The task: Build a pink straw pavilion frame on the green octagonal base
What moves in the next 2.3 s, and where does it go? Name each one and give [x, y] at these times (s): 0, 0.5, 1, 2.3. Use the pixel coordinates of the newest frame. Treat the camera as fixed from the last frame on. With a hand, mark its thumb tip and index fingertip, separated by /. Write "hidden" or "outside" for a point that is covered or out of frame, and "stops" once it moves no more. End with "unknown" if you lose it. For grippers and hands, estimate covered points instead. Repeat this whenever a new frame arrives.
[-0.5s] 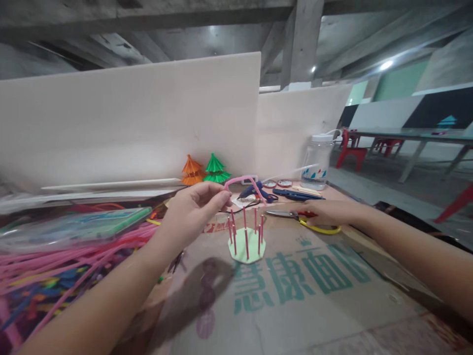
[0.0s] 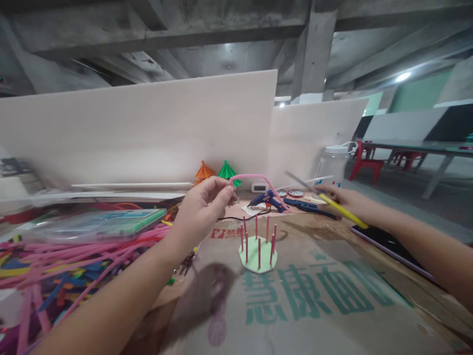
scissors with red and yellow handles: [327, 199] [316, 235] [306, 243] hidden
long pink straw: [262, 178] [262, 183] [280, 210] [275, 271]
left hand: [234, 187]/[233, 196] [242, 196]/[239, 202] [261, 222]/[262, 230] [239, 201]/[243, 197]
right hand: [316, 207]/[305, 202] [300, 248]/[284, 234] [291, 255]/[273, 240] unknown

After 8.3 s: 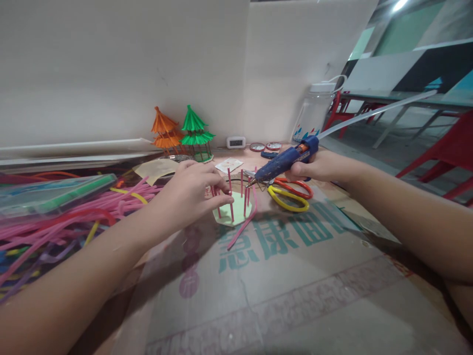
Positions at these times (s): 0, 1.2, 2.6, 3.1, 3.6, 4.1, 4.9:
blue hot glue gun: [287, 160] [244, 156] stops
short pink straw piece: [225, 186] [213, 160] [232, 183] [234, 186] [234, 190] stops
left hand: [235, 198]/[226, 197] [213, 166]/[214, 161] [230, 201]/[229, 192] [235, 197]/[233, 198] [234, 197]/[231, 200] [235, 197]/[232, 200] [230, 179]/[230, 177]
right hand: [279, 173]/[282, 172] [243, 165]/[246, 161] [239, 174]/[239, 181] [238, 179]/[240, 184] [238, 181]/[238, 186] [240, 183]/[239, 188] [248, 201]/[243, 199]

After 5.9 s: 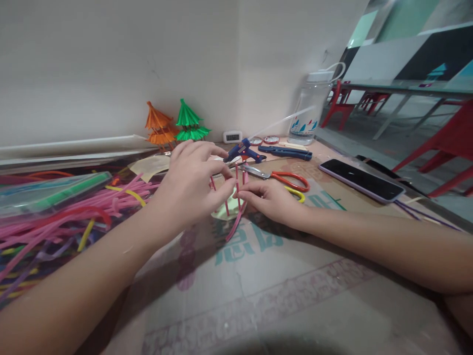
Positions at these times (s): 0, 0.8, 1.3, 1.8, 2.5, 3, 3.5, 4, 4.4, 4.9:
left hand: [233, 177]/[230, 183] [234, 179]/[229, 185] [234, 181]/[232, 184] [236, 180]/[233, 185] [230, 195]/[224, 186] [234, 190]/[231, 174] [232, 187]/[233, 183] [232, 188]/[234, 184] [228, 190]/[235, 176] [224, 186]/[229, 185]
right hand: [237, 193]/[232, 199] [236, 195]/[232, 201] [235, 194]/[232, 200] [235, 194]/[233, 202] [241, 189]/[237, 184] [238, 191]/[233, 192] [236, 190]/[233, 196] stops

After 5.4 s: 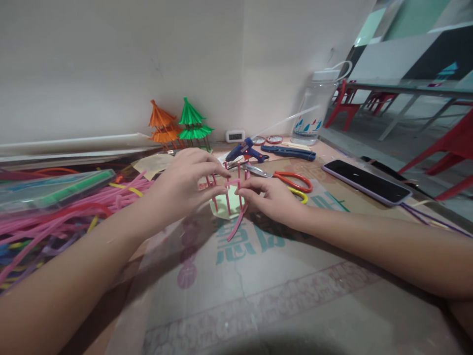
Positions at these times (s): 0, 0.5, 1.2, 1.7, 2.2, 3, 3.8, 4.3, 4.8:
left hand: [229, 185]/[230, 180] [229, 184]/[223, 187] [233, 190]/[236, 169] [231, 189]/[239, 178] [232, 189]/[241, 182] [231, 188]/[241, 183] [232, 189]/[239, 183] [230, 188]/[236, 178] [228, 182]/[226, 186]

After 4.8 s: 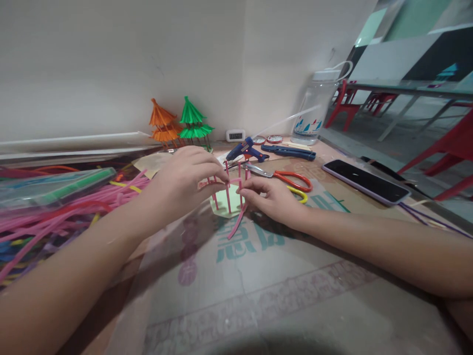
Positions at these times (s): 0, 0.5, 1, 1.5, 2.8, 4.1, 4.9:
left hand: [229, 181]/[227, 184] [228, 181]/[223, 187] [228, 186]/[223, 170] [217, 212]/[222, 177] [226, 182]/[232, 169] [228, 179]/[228, 172] [230, 183]/[228, 175]
right hand: [239, 191]/[238, 196] [239, 191]/[238, 197] [248, 183]/[250, 184] [254, 185]/[252, 177] [234, 194]/[229, 197] [237, 192]/[233, 196] [244, 187]/[242, 191]

